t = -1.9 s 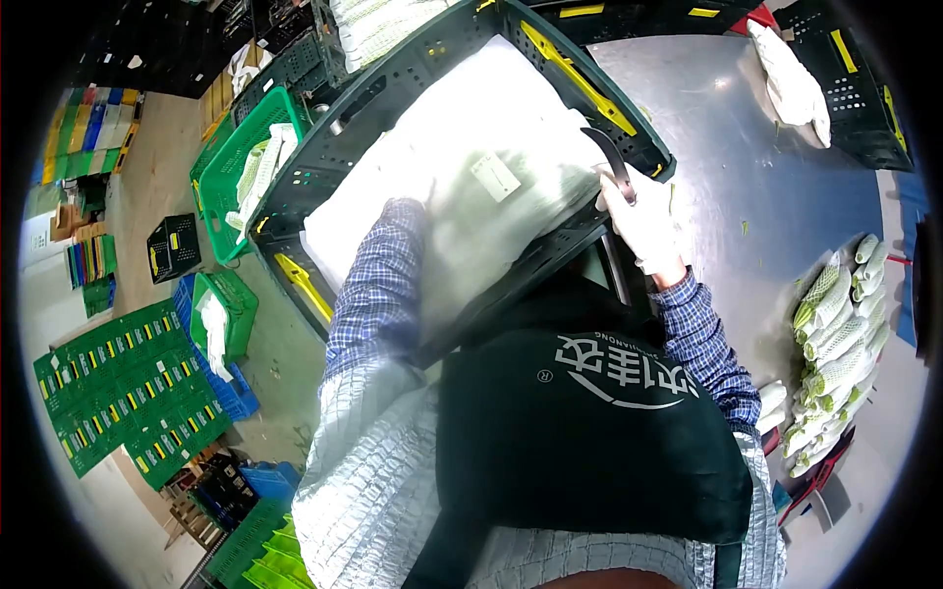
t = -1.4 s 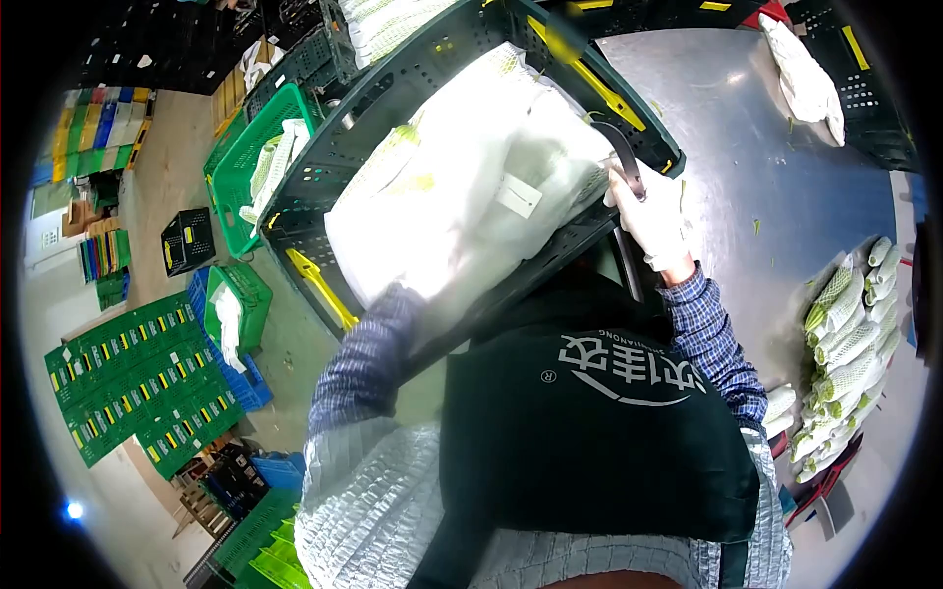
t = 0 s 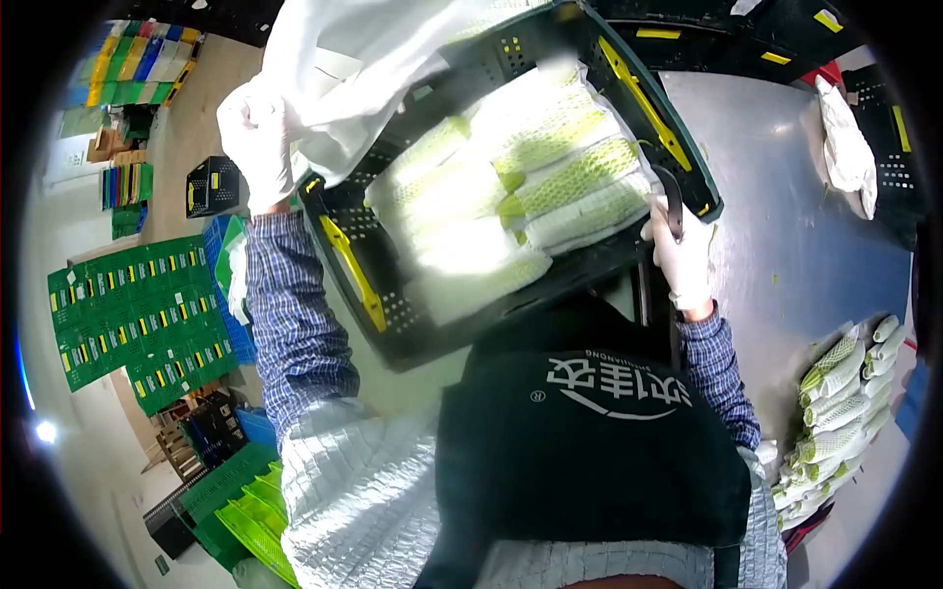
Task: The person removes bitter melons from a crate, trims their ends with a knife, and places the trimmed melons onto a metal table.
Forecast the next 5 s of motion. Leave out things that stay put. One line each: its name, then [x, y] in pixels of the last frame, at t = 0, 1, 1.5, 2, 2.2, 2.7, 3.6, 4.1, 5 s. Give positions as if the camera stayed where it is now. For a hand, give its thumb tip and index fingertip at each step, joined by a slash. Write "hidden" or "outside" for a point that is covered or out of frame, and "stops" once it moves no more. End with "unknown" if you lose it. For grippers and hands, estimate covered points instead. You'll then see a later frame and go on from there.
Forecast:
curved knife: [673, 202] [696, 219] [689, 211] [693, 213] [690, 217] [684, 213] [501, 165] [599, 113] [515, 117]
white foam sheet: [351, 74] [315, 111] [355, 107] [355, 107] [355, 107] [355, 107] hidden hidden hidden
bitter melon in foam net: [417, 159] [417, 159] [426, 152] [419, 163] [412, 165] [411, 170] [466, 206] [441, 202] [478, 206]
left hand: [281, 95]/[262, 86] [378, 75]/[372, 76] [436, 167]/[415, 148] [448, 165]/[427, 151] [445, 153]/[429, 134] [457, 165]/[434, 140] [518, 238]/[493, 148] [501, 218]/[444, 146] [423, 212]/[441, 179]
right hand: [654, 210]/[647, 202] [665, 212]/[658, 199] [660, 215]/[656, 200] [665, 212]/[658, 201] [667, 209]/[660, 201] [665, 215]/[656, 204] [568, 148]/[525, 94] [582, 138]/[572, 151] [490, 156]/[468, 144]

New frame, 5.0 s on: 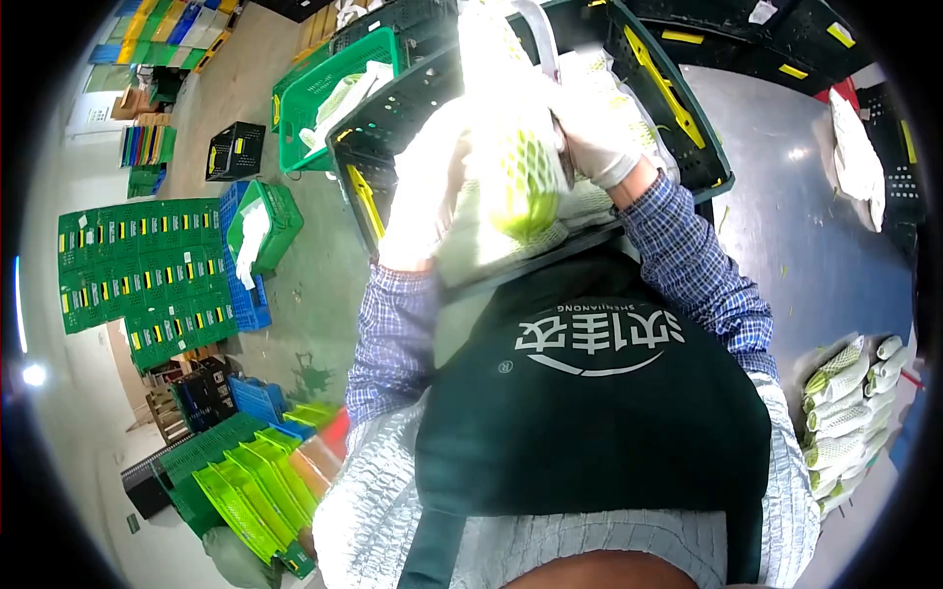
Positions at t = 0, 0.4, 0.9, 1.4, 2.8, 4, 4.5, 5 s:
curved knife: [547, 59] [555, 114] [461, 216] [479, 271] [724, 199] [794, 169] [760, 139] [711, 101]
bitter melon in foam net: [508, 125] [454, 136] [455, 141] [489, 116] [556, 106] [598, 144] [590, 148] [539, 159]
left hand: [457, 128]/[475, 110] [497, 197]/[473, 143] [488, 207]/[478, 162] [487, 164]/[438, 124] [592, 193]/[564, 118] [570, 181]/[547, 119] [582, 208]/[562, 121] [532, 203]/[530, 149]
right hand: [523, 85]/[503, 82] [513, 118]/[505, 58] [492, 179]/[470, 150] [500, 231]/[482, 222] [696, 174]/[704, 145] [722, 159]/[723, 116] [685, 156]/[679, 112] [630, 129]/[614, 86]

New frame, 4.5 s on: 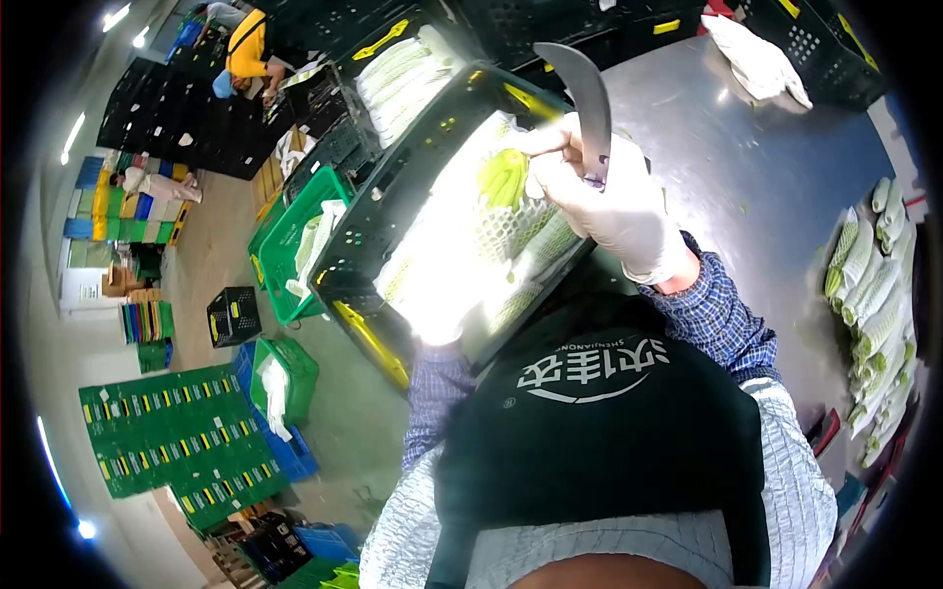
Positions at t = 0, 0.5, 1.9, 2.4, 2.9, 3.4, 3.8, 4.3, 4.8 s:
curved knife: [594, 125] [530, 129] [545, 124] [555, 134] [437, 228] [435, 288] [482, 164] [523, 132] [510, 146]
bitter melon in foam net: [501, 211] [477, 235] [319, 214] stops
bitter melon in foam net: hidden hidden [413, 244] [418, 242] [407, 241] [416, 268] [446, 259] [452, 262] [471, 244]
left hand: [514, 262]/[470, 200] [477, 277]/[462, 233] [424, 256]/[412, 235] [426, 268]/[409, 237] [443, 249]/[439, 225] [440, 253]/[442, 228] [449, 253]/[465, 227] [448, 248]/[474, 225] [456, 238]/[484, 220]
right hand: [539, 182]/[522, 150] [482, 190]/[461, 165] [515, 154]/[512, 160] [528, 165]/[521, 170] [430, 250]/[407, 231] [438, 263]/[417, 218] [458, 189]/[460, 190] [476, 178]/[482, 176] [484, 170]/[493, 165]

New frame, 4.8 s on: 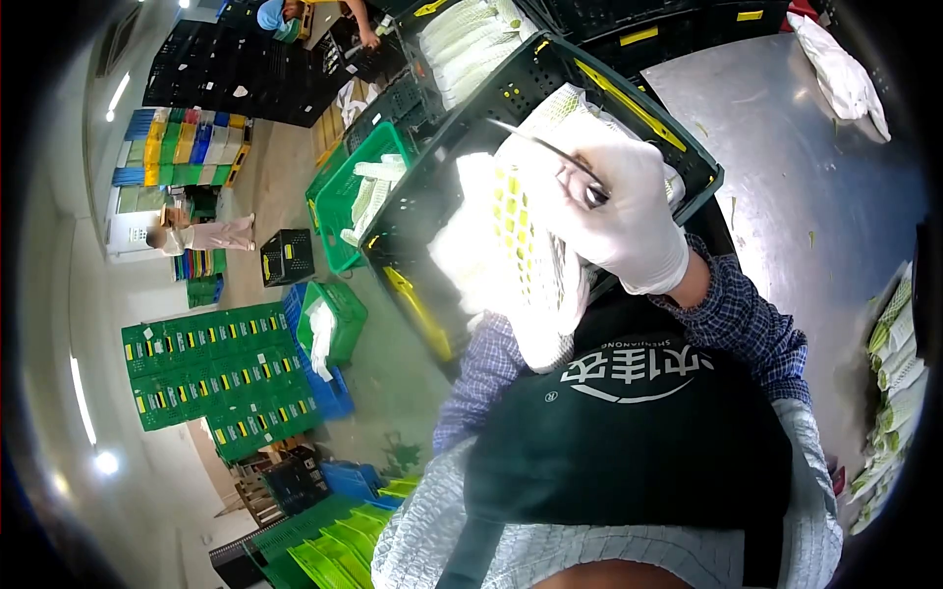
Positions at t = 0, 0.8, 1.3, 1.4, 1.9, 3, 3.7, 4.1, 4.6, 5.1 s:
curved knife: [567, 162] [482, 408] [484, 418] [478, 400] [529, 216] [626, 204] hidden hidden hidden [787, 294]
bitter melon in foam net: [519, 250] [472, 241] [467, 241] [460, 236] [489, 208] [545, 188] [852, 364] [832, 462] hidden hidden
left hand: [507, 231]/[539, 214] [479, 235]/[517, 220] [460, 229]/[501, 211] [447, 223]/[485, 203] [479, 207]/[471, 192] [536, 218]/[554, 188] [512, 180]/[536, 179] [502, 204]/[509, 202] [509, 255]/[495, 246] [514, 252]/[496, 235]
right hand: [535, 189]/[546, 180] [506, 350]/[507, 340] [511, 356]/[501, 349] [513, 322]/[497, 311] [574, 206]/[564, 184] [600, 262]/[575, 180] [832, 380]/[849, 368] [810, 460]/[823, 477] [842, 392]/[859, 376] [784, 291]/[787, 265]

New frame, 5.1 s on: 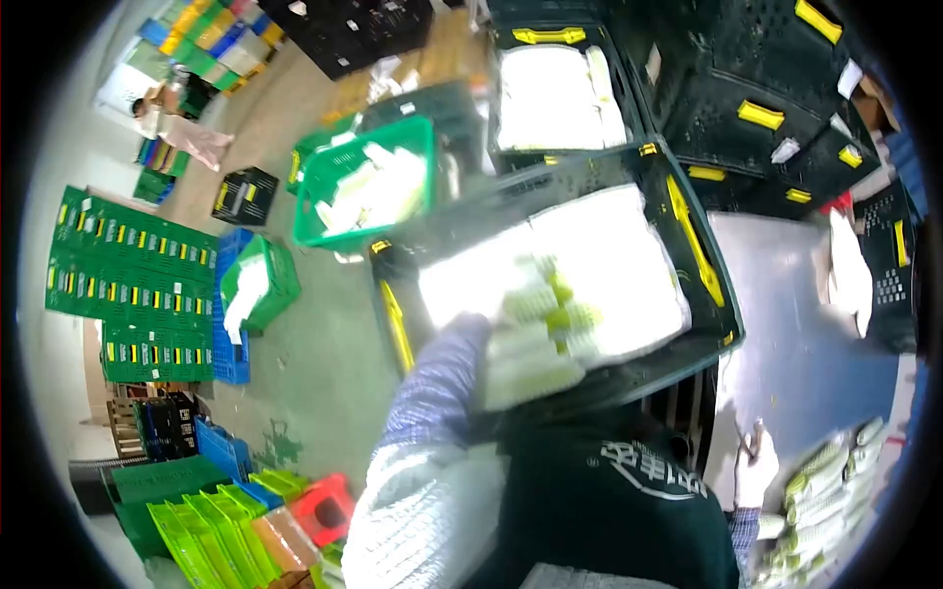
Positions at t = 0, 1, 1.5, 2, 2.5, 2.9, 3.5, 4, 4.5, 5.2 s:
curved knife: [753, 442] hidden hidden outside hidden [767, 566] [569, 363] [545, 351] [536, 370] [552, 350]
bitter melon in foam net: [494, 287] [513, 320] [533, 329] [531, 318] [529, 318] [526, 318] [524, 336] [517, 327] [530, 306] [531, 308]
left hand: [515, 318]/[501, 293] [523, 349]/[516, 297] [540, 357]/[535, 291] [540, 351]/[540, 293] [535, 355]/[535, 295] [544, 371]/[534, 309] [549, 377]/[527, 308] [542, 382]/[516, 299] [561, 357]/[532, 295] [566, 363]/[529, 297]

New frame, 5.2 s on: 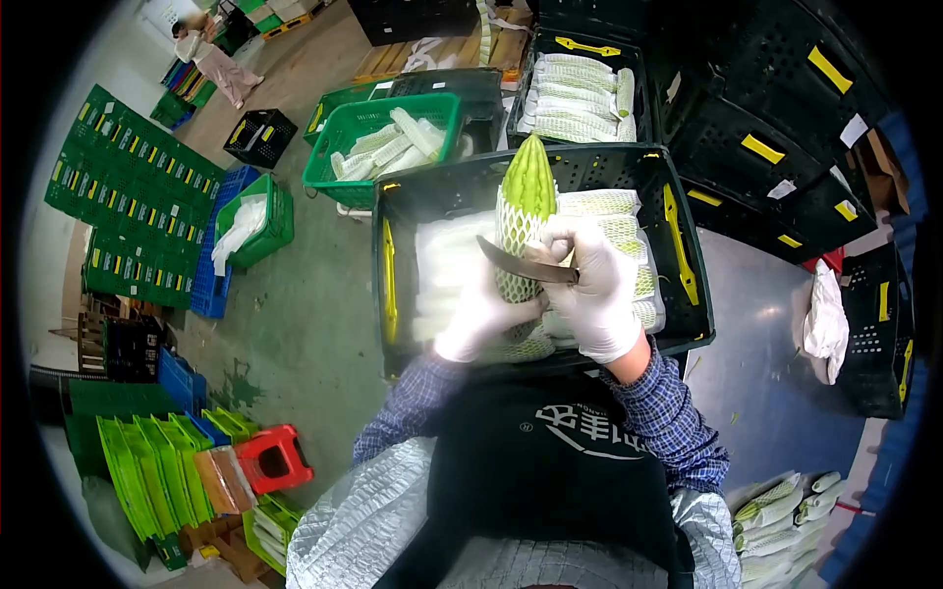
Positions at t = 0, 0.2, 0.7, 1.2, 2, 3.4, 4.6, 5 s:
curved knife: [536, 269] [497, 338] [476, 374] [480, 376] [698, 223] [669, 216] [503, 295] [437, 401]
bitter melon in foam net: [523, 236] [523, 235] [501, 226] [508, 232] [584, 257] [558, 277] [474, 262] [470, 262]
left hand: [545, 300]/[522, 235] [543, 300]/[530, 238] [510, 279]/[504, 238] [525, 282]/[526, 246] [574, 326]/[558, 245] [548, 341]/[553, 261] [459, 231]/[504, 220] [442, 298]/[452, 261]
right hand: [537, 259]/[546, 234] [525, 307]/[522, 299] [497, 344]/[493, 336] [500, 344]/[495, 339] [634, 226]/[634, 201] [615, 225]/[611, 204] [515, 293]/[505, 253] [473, 359]/[468, 346]

